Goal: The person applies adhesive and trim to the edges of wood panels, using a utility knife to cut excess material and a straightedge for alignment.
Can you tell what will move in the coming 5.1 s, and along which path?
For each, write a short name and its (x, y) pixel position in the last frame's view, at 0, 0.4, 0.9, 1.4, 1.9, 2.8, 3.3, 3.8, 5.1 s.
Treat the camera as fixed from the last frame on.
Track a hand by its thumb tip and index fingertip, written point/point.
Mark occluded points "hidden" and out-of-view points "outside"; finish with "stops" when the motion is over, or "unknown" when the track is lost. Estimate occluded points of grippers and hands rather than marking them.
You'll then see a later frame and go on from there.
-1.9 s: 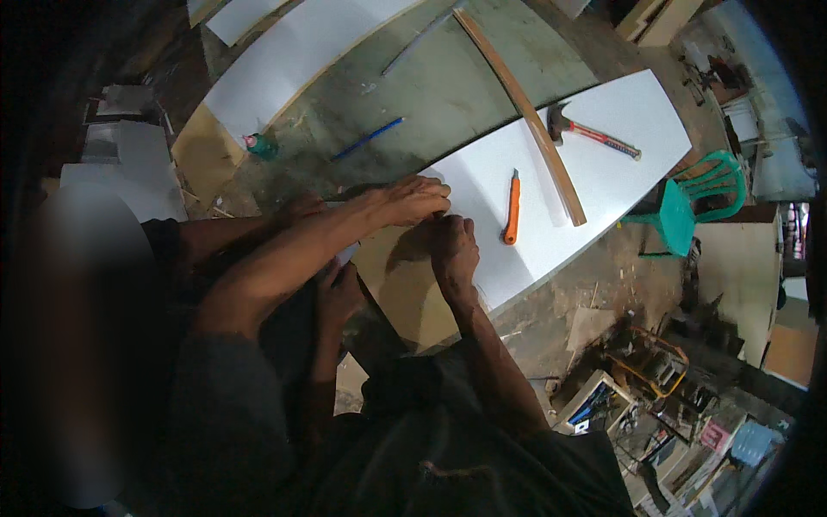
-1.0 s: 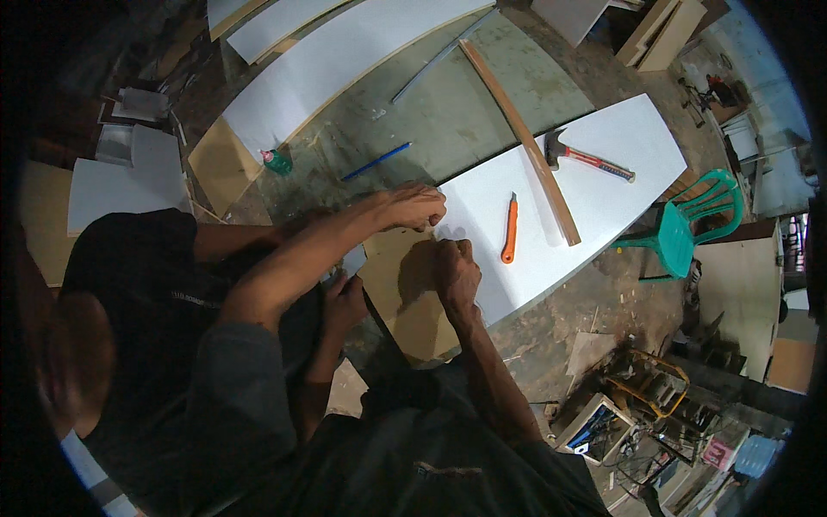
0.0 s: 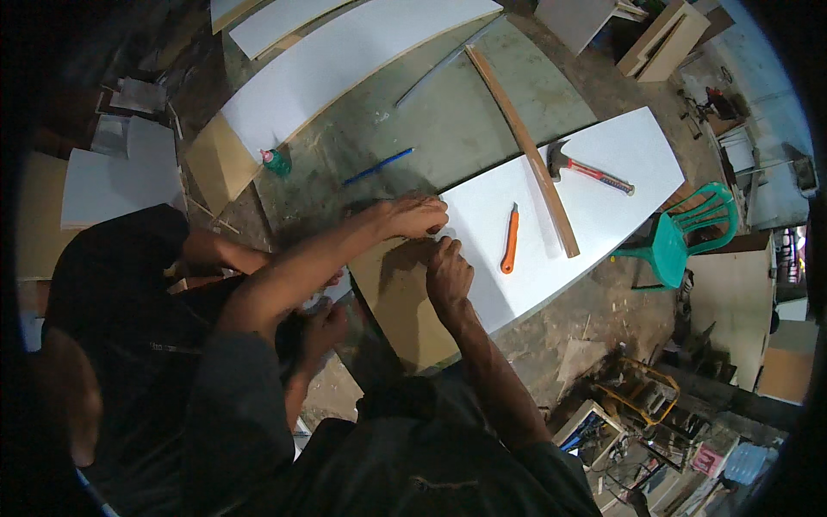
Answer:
left hand: (427, 235)/(429, 228) (423, 237)/(433, 228) (420, 239)/(429, 229) (429, 231)/(435, 226) (432, 234)/(437, 228) (427, 227)/(434, 224) (408, 227)/(411, 225) stops
right hand: (434, 257)/(442, 251) (442, 261)/(447, 249) (526, 323)/(533, 315) (431, 246)/(436, 242) (434, 242)/(444, 238) (437, 241)/(441, 244) (412, 239)/(417, 238) (415, 230)/(420, 233) (413, 239)/(418, 236)

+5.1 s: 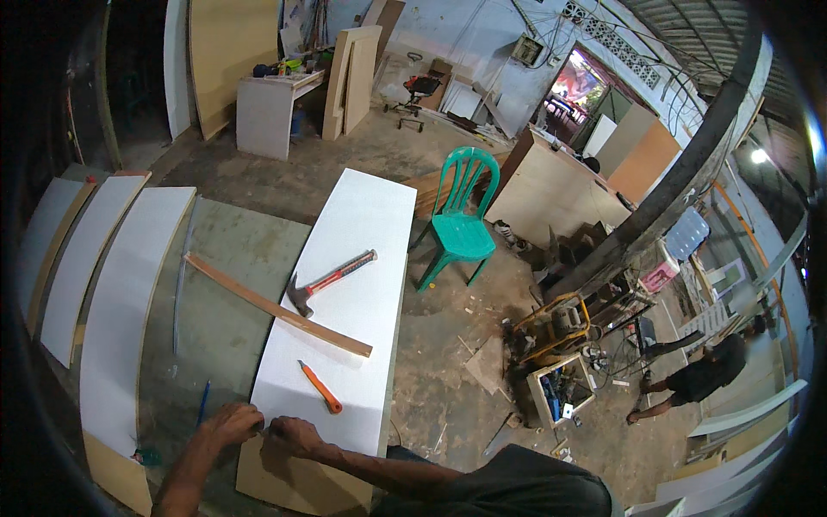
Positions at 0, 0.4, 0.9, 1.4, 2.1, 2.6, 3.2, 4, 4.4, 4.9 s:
left hand: (255, 430)/(259, 425) (253, 431)/(257, 425) (252, 427)/(256, 422) (251, 430)/(254, 426) (251, 434)/(251, 431) (289, 452)/(272, 439) (283, 447)/(257, 428) (298, 474)/(273, 461) outside outside
right hand: (271, 437)/(273, 431) (271, 437)/(273, 432) (271, 438)/(273, 432) (272, 439)/(273, 432) (274, 434)/(269, 426) (287, 430)/(284, 420) (320, 387)/(317, 384) (360, 425)/(353, 417) (321, 506)/(298, 482) (385, 466)/(372, 442)

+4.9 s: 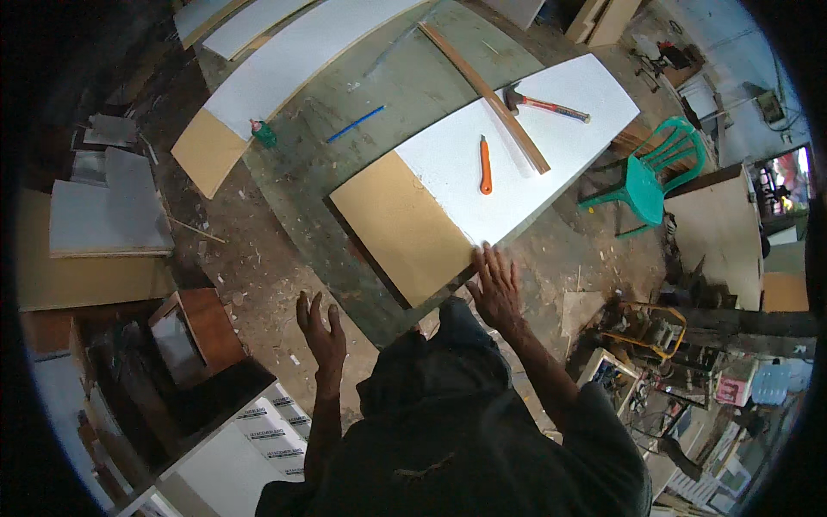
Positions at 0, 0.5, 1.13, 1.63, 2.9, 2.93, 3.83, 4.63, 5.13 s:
orange scoring knife: (486, 165) (486, 165) (486, 165) (482, 162) (525, 259) (519, 269) (506, 299) (504, 299) (500, 293)
wooden straightedge with white face: (491, 97) (491, 97) (491, 97) (491, 97) (454, 177) (444, 183) (424, 225) stops
left hand: (334, 308)/(320, 295) (417, 280)/(412, 251) (444, 277)/(446, 255) (409, 238)/(388, 215) (396, 235)/(379, 216) (394, 234)/(376, 215) (394, 186)/(378, 175) stops
right hand: (468, 284)/(479, 253) (492, 324)/(497, 321) (504, 196)/(511, 195) (477, 170)/(487, 169) (514, 266)/(501, 268) (514, 275)/(494, 280) (486, 306)/(481, 318) (484, 309)/(482, 322) (479, 304)/(471, 295)

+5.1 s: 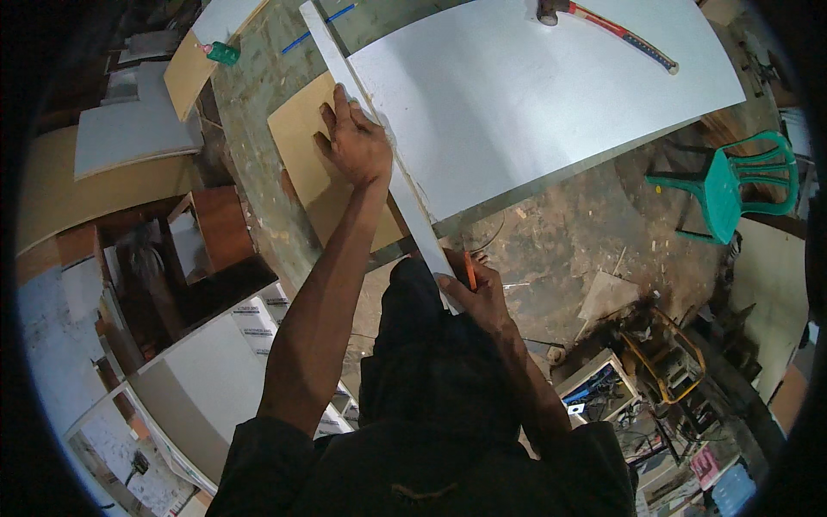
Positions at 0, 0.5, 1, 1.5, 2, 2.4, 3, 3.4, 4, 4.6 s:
orange scoring knife: (470, 274) (456, 261) (455, 259) (454, 256) (426, 211) (423, 204) (428, 221) (432, 211) (451, 261) (423, 203)
wooden straightedge with white face: (388, 160) (387, 158) (386, 159) (388, 162) (384, 142) (376, 132) (383, 143) (389, 152) (387, 161) (378, 135)
left hand: (357, 107)/(337, 87) (355, 107)/(336, 88) (357, 106)/(338, 86) (358, 107)/(340, 87) (357, 108)/(342, 89) (378, 108)/(340, 90) (378, 107)/(339, 87) stops
right hand: (439, 279)/(440, 261) (437, 271)/(439, 250) (437, 270)/(435, 240) (442, 264)/(440, 245) (428, 230)/(439, 238) (423, 223)/(438, 235) (437, 254)/(449, 251) (432, 235)/(446, 240) (453, 275)/(462, 275) (423, 226)/(438, 231)

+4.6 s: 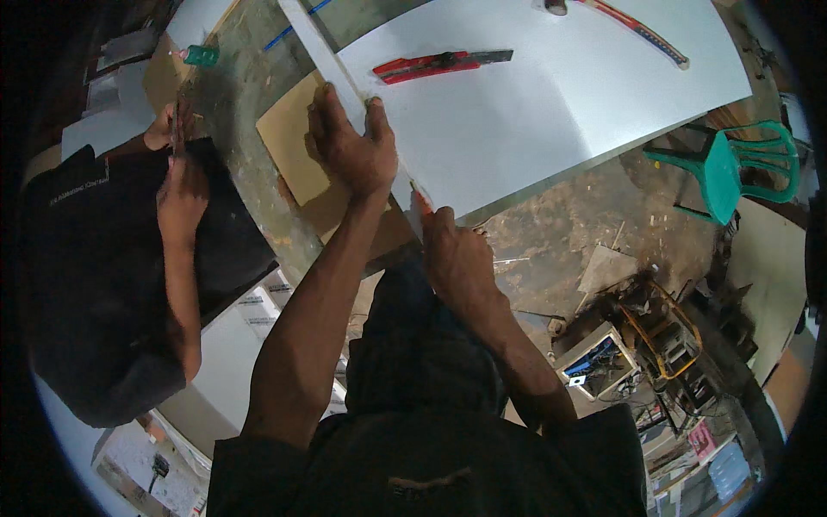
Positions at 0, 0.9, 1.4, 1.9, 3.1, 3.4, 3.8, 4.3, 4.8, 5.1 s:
orange scoring knife: (424, 206) (431, 213) (432, 218) (425, 204) (549, 52) stops
wooden straightedge with white face: (373, 142) (375, 148) (378, 154) (376, 145) (379, 151) (380, 145) (388, 156) (391, 166) (395, 171) (401, 175)
red utility knife: (437, 63) (437, 63) (437, 63) (437, 63) (429, 68) (445, 108) (484, 215) (449, 208) (446, 209) (455, 219)
left hand: (373, 100)/(328, 86) (369, 101)/(327, 84) (372, 103)/(327, 86) (372, 101)/(327, 85) (349, 110)/(328, 90) (347, 110)/(330, 88) (348, 109)/(332, 87) (348, 106)/(330, 86) stops
right hand: (425, 227)/(440, 230) (432, 233)/(444, 234) (436, 251)/(449, 243) (424, 221)/(441, 225) (450, 62)/(468, 53) (449, 87)/(474, 89) (486, 240)/(497, 193) (463, 227)/(460, 190) (463, 229)/(454, 190) (469, 243)/(459, 205)

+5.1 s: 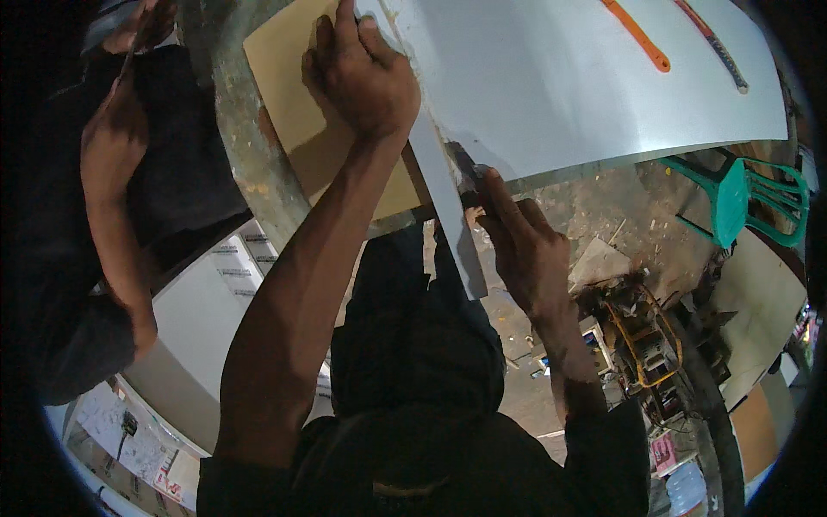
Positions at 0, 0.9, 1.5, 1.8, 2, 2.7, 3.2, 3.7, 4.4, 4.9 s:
wooden straightedge with white face: (421, 123) (417, 126) (418, 115) (420, 109) (417, 112) (393, 66) (405, 59) outside (464, 5) (464, 5)
red utility knife: (479, 187) (475, 225) (498, 195) (473, 188) (479, 206) (494, 194) (544, 31) (641, 152) (478, 195) (475, 187)
left hand: (375, 21)/outside (366, 21)/(351, 0) (369, 24)/(351, 1) (370, 25)/(351, 1) (372, 31)/(356, 6) (405, 37)/(352, 11) (423, 15)/outside outside (445, 154)/(470, 146) (457, 150)/(471, 147)
right hand: (490, 219)/(489, 172) (483, 258)/(490, 208) (500, 232)/(512, 186) (486, 218)/(487, 173) (490, 239)/(492, 194) (489, 217)/(504, 185) (548, 60)/(569, 52) (636, 156)/(627, 143) (478, 200)/(476, 207) (475, 184)/(478, 193)

